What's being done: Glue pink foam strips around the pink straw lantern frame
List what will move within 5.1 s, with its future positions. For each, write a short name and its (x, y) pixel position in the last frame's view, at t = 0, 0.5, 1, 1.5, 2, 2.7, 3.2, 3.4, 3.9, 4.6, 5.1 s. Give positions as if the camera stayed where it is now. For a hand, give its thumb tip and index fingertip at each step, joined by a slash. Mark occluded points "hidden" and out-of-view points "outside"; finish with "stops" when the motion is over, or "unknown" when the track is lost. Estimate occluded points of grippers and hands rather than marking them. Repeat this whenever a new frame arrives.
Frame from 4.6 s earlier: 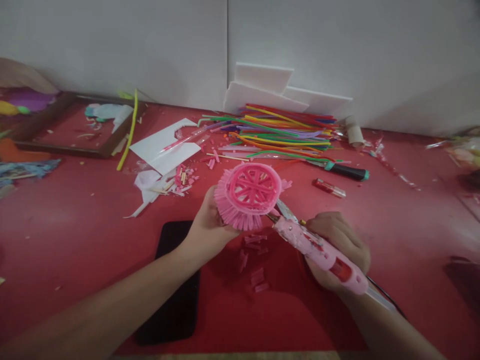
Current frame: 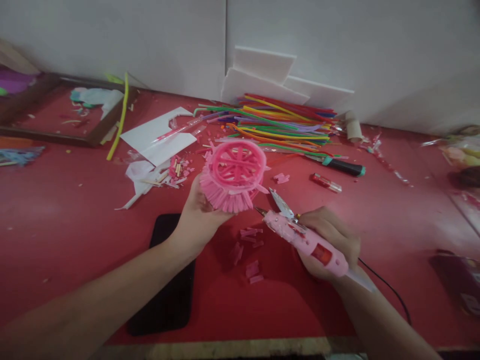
pink straw lantern frame: (234, 175) (229, 171) (230, 172) (233, 174) (247, 185) (248, 184) (246, 185) (249, 187) (253, 190) (248, 186) (232, 173)
pink hot glue gun: (307, 242) (349, 217) stops
small pink foam strip: hidden hidden (258, 243) (259, 237) (267, 209) (262, 208) (263, 210) (265, 211) (265, 215) (265, 209) hidden
left hand: (246, 210)/(222, 176) (242, 205)/(219, 177) (241, 205)/(220, 177) (245, 205)/(222, 176) (254, 217)/(228, 180) (251, 217)/(229, 180) (252, 220)/(230, 179) (252, 223)/(232, 182) (255, 230)/(235, 183) (252, 218)/(230, 180) (246, 207)/(221, 180)
right hand: (299, 237)/(296, 230) (339, 226)/(358, 244) (302, 230)/(300, 229) (266, 233)/(263, 241) (275, 214)/(267, 215) (277, 215)/(260, 213) (274, 217)/(269, 215) (274, 217)/(268, 214) (274, 216)/(269, 215) (275, 218)/(278, 221) (255, 265)/(251, 267)

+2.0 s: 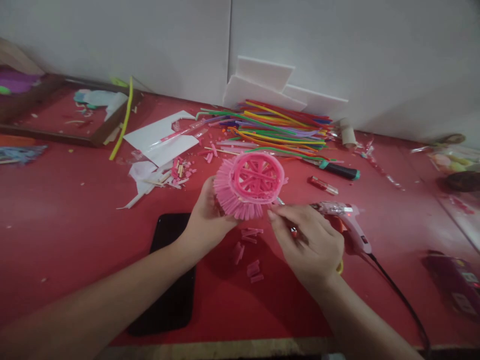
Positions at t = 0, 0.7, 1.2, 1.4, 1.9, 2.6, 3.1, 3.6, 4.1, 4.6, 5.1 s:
pink straw lantern frame: (249, 185) (250, 185) (248, 186) (251, 187) (255, 190) (250, 186) (235, 173) (236, 175) (238, 176) (251, 190) (253, 192)
small pink foam strip: (253, 268) (253, 268) (253, 268) (253, 268) (253, 268) (253, 268) (252, 268) (250, 254) (254, 253) (282, 205) (276, 211)
left hand: (256, 216)/(231, 180) (253, 216)/(231, 180) (253, 219)/(233, 180) (254, 222)/(234, 182) (257, 229)/(237, 183) (254, 217)/(232, 181) (248, 206)/(224, 180) (247, 208)/(225, 180) (248, 210)/(226, 177) (256, 222)/(234, 184) (258, 225)/(234, 182)
right hand: (276, 213)/(269, 214) (278, 215)/(262, 212) (275, 216)/(271, 214) (275, 216)/(270, 213) (275, 215)/(270, 214) (276, 217)/(279, 220) (256, 265)/(252, 267) (257, 253)/(248, 256) (261, 249)/(252, 254) (292, 213)/(284, 209) (283, 216)/(277, 216)

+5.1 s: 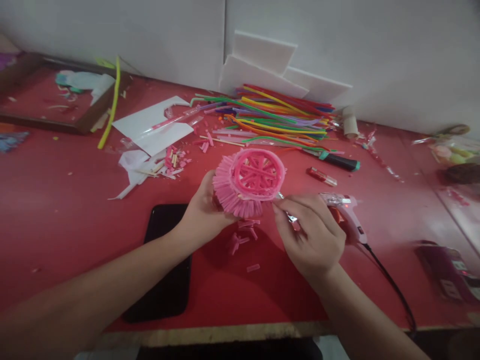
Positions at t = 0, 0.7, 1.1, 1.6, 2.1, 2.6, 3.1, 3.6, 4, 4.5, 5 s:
pink straw lantern frame: (249, 183) (249, 181) (251, 182) (253, 184) (254, 185) (230, 165) (236, 168) (246, 178) (251, 182) (253, 186) (253, 186)
small pink foam strip: (253, 267) (253, 267) (253, 267) (253, 267) (253, 267) (253, 268) (273, 228) (285, 212) (277, 213) (267, 215) (265, 214)
left hand: (254, 216)/(230, 173) (254, 216)/(233, 175) (254, 218)/(236, 174) (257, 220)/(237, 175) (256, 220)/(236, 176) (249, 197)/(230, 168) (253, 204)/(226, 169) (257, 213)/(236, 176) (258, 217)/(237, 179) stops
right hand: (279, 207)/(273, 207) (281, 205)/(272, 207) (279, 205)/(272, 208) (278, 207)/(274, 211) (280, 208)/(274, 211) (252, 271)/(252, 268) (275, 229)/(268, 233) (282, 220)/(278, 220) (280, 217)/(276, 221) (275, 215)/(270, 221) (270, 213)/(267, 216)

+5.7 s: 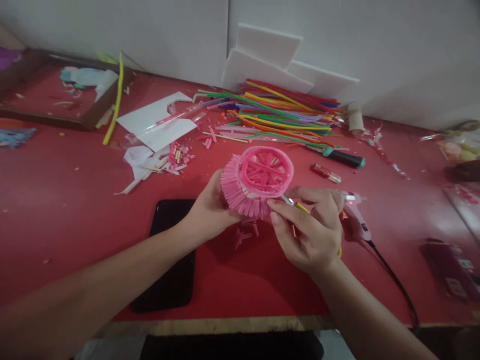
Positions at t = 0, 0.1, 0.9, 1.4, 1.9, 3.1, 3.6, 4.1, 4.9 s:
pink straw lantern frame: (257, 183) (257, 183) (259, 181) (260, 183) (259, 180) (250, 171) (253, 178) (236, 165) (244, 171)
pink hot glue gun: (350, 204) (350, 204) (350, 204) (350, 204) (350, 204) (349, 205) (340, 214) (325, 230) (323, 224)
left hand: (259, 213)/(240, 177) (258, 213)/(240, 177) (261, 219)/(241, 175) (262, 218)/(244, 175) (263, 217)/(242, 174) (261, 207)/(255, 178) (263, 218)/(248, 182) (250, 193)/(227, 165) (254, 201)/(233, 164)
right hand: (277, 211)/(270, 205) (276, 211)/(270, 206) (282, 211)/(277, 203) (282, 210)/(277, 200) (285, 211)/(281, 198) (345, 215)/(358, 208) unknown

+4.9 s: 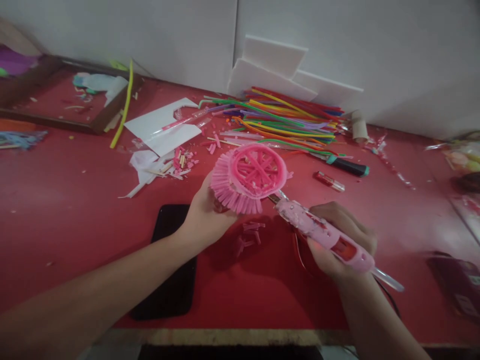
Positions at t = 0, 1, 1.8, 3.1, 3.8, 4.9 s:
pink hot glue gun: (327, 235) (327, 235) (331, 233) (330, 228) (336, 244) (325, 239)
right hand: (312, 228)/(306, 226) (313, 233)/(310, 229) (315, 227)/(314, 221) (318, 221)/(315, 222) (315, 236)/(311, 226) (314, 232)/(310, 233)

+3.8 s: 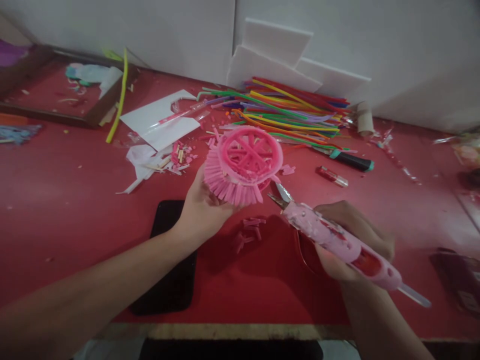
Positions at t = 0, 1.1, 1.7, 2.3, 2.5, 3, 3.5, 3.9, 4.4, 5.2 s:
pink straw lantern frame: (243, 166) (249, 172) (233, 159) (234, 159) (231, 158) (234, 160) (245, 166) (247, 168) stops
pink hot glue gun: (341, 243) (330, 237) (374, 192) (368, 217) stops
small pink foam strip: hidden hidden hidden hidden (258, 234) (259, 239) (271, 188) stops
left hand: (254, 199)/(230, 163) (259, 203)/(236, 165) (253, 189)/(235, 162) (254, 191)/(236, 164) (251, 188)/(232, 162) (253, 192)/(234, 165) (259, 201)/(231, 166) (259, 200)/(234, 165) (260, 202)/(234, 164) (263, 206)/(238, 169)
right hand: (317, 232)/(314, 222) (316, 228)/(312, 229) (352, 215)/(352, 212) (356, 217)/(382, 202) (268, 235)/(264, 231) (265, 239)/(257, 246) (286, 193)/(275, 194) (283, 195)/(271, 195) (284, 197)/(268, 194) (281, 197)/(272, 194)

